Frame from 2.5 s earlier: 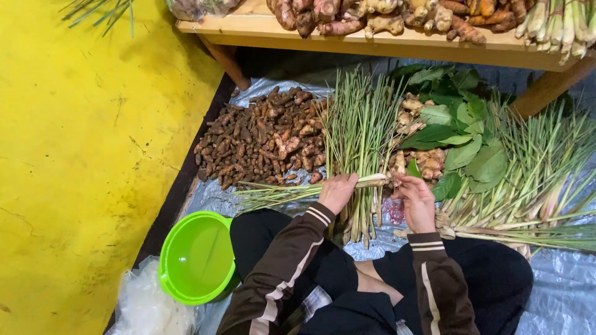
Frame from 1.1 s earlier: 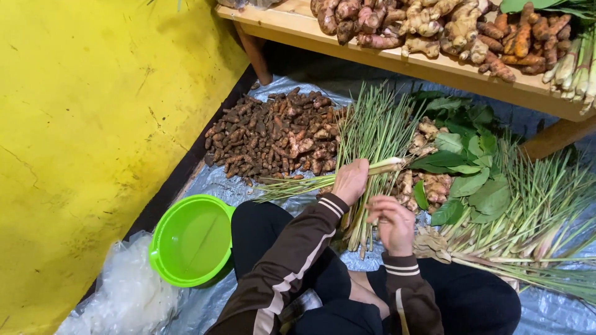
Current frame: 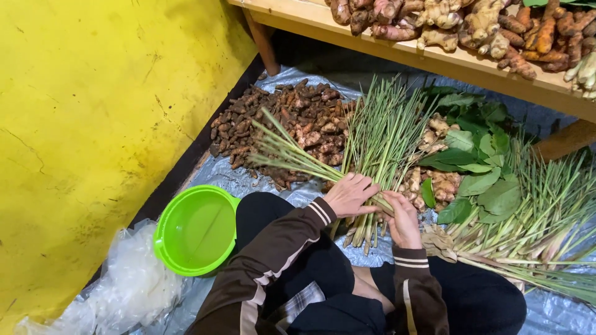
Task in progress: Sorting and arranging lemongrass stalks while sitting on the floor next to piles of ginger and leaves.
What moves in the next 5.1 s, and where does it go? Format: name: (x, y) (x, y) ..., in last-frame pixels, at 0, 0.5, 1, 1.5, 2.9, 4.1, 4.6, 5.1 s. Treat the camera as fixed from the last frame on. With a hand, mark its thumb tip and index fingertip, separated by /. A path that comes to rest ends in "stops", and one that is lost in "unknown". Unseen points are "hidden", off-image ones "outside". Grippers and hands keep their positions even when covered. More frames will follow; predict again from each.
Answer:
lemongrass bundle: (321, 170) (349, 156) (346, 150) (358, 153) (353, 152) outside outside outside
left hand: (380, 210)/(379, 185) (360, 186)/(357, 177) (361, 192)/(362, 184) (360, 200)/(355, 185) (356, 191)/(363, 180) (579, 138)/(581, 114) (561, 115)/outside (546, 133)/(585, 92)
right hand: (386, 195)/(387, 191) (400, 200)/(402, 193) (374, 211)/(376, 204) (364, 208)/(359, 202) (363, 219)/(361, 208) outside outside outside

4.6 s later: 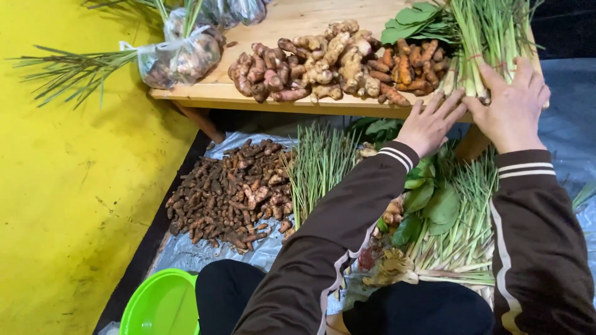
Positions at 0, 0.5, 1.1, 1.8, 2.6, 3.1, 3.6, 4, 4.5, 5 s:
lemongrass bundle: hidden hidden hidden hidden (315, 200) (316, 208) (343, 213) (362, 230) (389, 213) (346, 189)
left hand: (443, 129)/(462, 100) (435, 148)/(448, 111) (332, 228)/(331, 223) (328, 256)/(327, 246) (317, 241)/(317, 236) (322, 245)/(322, 240) (332, 267)/(328, 243) (334, 279)/(334, 277) (291, 230)/(326, 237) (320, 238)/(330, 237)
right hand: (468, 97)/(483, 62) (477, 79)/(501, 59) (363, 219)/(366, 218) (333, 255)/(333, 246) (337, 255)/(340, 252) (328, 258)/(331, 254) (333, 249)/(333, 249) (332, 243)/(331, 238) (339, 220)/(339, 231) (317, 235)/(320, 247)

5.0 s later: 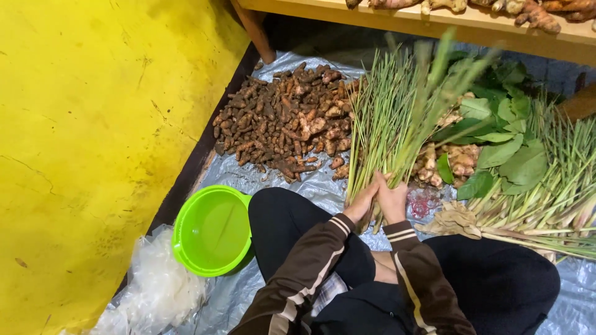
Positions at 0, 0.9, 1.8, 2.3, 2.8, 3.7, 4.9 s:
lemongrass bundle: (419, 132) (333, 175) (376, 158) (351, 167) (356, 165) (367, 165) (329, 134)
left hand: (379, 180)/(383, 182) (322, 154)/(327, 162) (273, 152)/(286, 131) (281, 152)/(302, 138) (320, 141)/(358, 139) (297, 100)/(326, 82) (356, 162)/(359, 161)
right hand: (378, 175)/(380, 187) (373, 222)/(377, 218) (385, 211)/(390, 209) (385, 220)/(385, 213) (383, 226)/(387, 226) (384, 224)/(388, 227) (371, 192)/(366, 184)

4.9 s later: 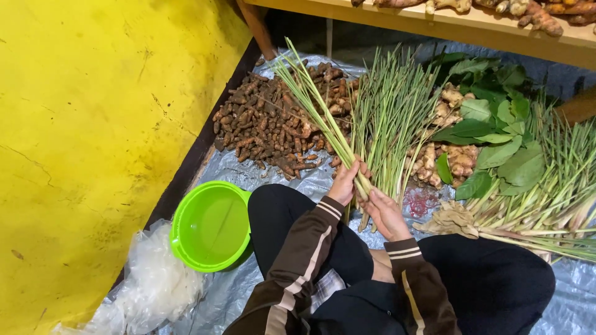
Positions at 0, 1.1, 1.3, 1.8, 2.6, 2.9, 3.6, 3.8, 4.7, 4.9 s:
lemongrass bundle: (331, 132) (323, 136) (321, 135) (320, 135) (319, 142) (320, 141) (327, 166) (329, 168) (322, 172) (321, 176)
red rubber band: hidden hidden hidden (415, 188) (372, 181) (373, 181) (370, 179) (372, 182) (363, 175) (360, 174)
left hand: (357, 161)/(360, 160) (370, 172)/(364, 170) (368, 172)/(363, 170) (367, 173)/(362, 171) (365, 170)/(364, 173) (372, 174)/(369, 175) (363, 172)/(369, 172) (366, 177)/(374, 176) (359, 169)/(364, 167) (359, 168)/(361, 169)
right hand: (372, 191)/(366, 183) (406, 195)/(409, 194) (410, 192)/(412, 193) (413, 185)/(420, 182) (361, 191)/(377, 170) (368, 188)/(384, 167) (386, 189)/(391, 176) (384, 189)/(401, 175) (367, 192)/(362, 194) (350, 197)/(343, 199)

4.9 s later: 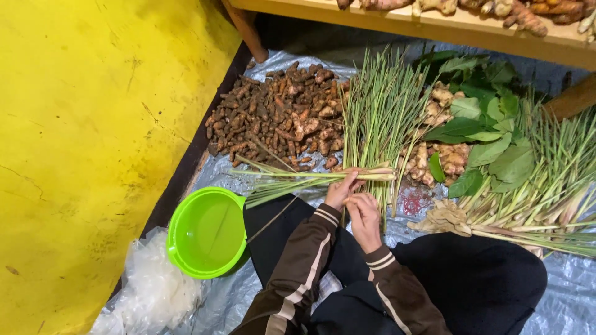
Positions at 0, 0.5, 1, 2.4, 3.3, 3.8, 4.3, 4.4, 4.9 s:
lemongrass bundle: (319, 179) (309, 186) (304, 182) (336, 125) (357, 107) (387, 101) (392, 102) (390, 101) (447, 65)
red rubber band: (358, 177) (355, 168) (352, 159) (374, 165) (372, 159) (391, 156) (394, 154) (392, 153) (439, 129)
left hand: (356, 171)/(358, 171) (352, 164)/(357, 163) (346, 163)/(349, 160) (383, 178)/(377, 156) (375, 146)/(371, 140) (394, 169)/(386, 152) (394, 163)/(390, 149) (395, 159)/(389, 146) (436, 154)/(431, 125)
right hand: (348, 201)/(341, 203) (364, 192)/(359, 181) (365, 194)/(362, 181) (390, 172)/(390, 164) (387, 183)/(383, 165) (392, 182)/(390, 163) (400, 183)/(390, 163) (397, 185)/(392, 166) (428, 174)/(439, 149)

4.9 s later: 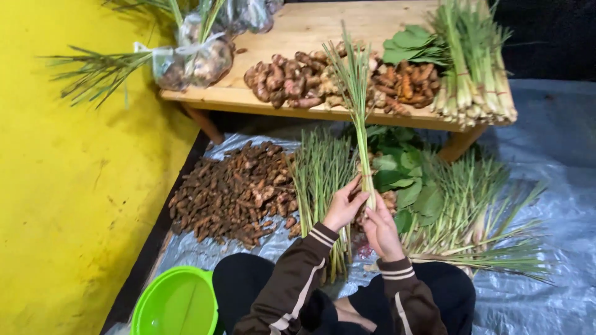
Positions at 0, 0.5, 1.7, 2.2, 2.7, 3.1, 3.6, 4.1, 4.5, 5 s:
lemongrass bundle: (360, 130) (489, 51) (471, 66) hidden hidden hidden hidden hidden hidden hidden
lemongrass bundle: hidden hidden hidden hidden hidden hidden hidden (350, 204) (355, 202) (394, 174)
red rubber band: (367, 175) (488, 79) hidden hidden hidden hidden hidden hidden hidden hidden
left hand: (369, 194)/(361, 173) (420, 155)/(424, 136) (425, 165)/(437, 141) (350, 211)/(348, 201) (325, 230)/(326, 224) (322, 233)/(323, 228) (329, 239)/(328, 231) (332, 238)/(332, 230) (343, 242)/(343, 223) (339, 227)/(345, 222)
right hand: (368, 210)/(372, 189) (475, 112)/(499, 93) (452, 109)/(458, 99) (426, 163)/(431, 155) (336, 244)/(348, 233) (351, 233)/(357, 230) (344, 237)/(354, 239) (343, 225)/(342, 225) (348, 223)/(343, 223) (357, 204)/(352, 213)

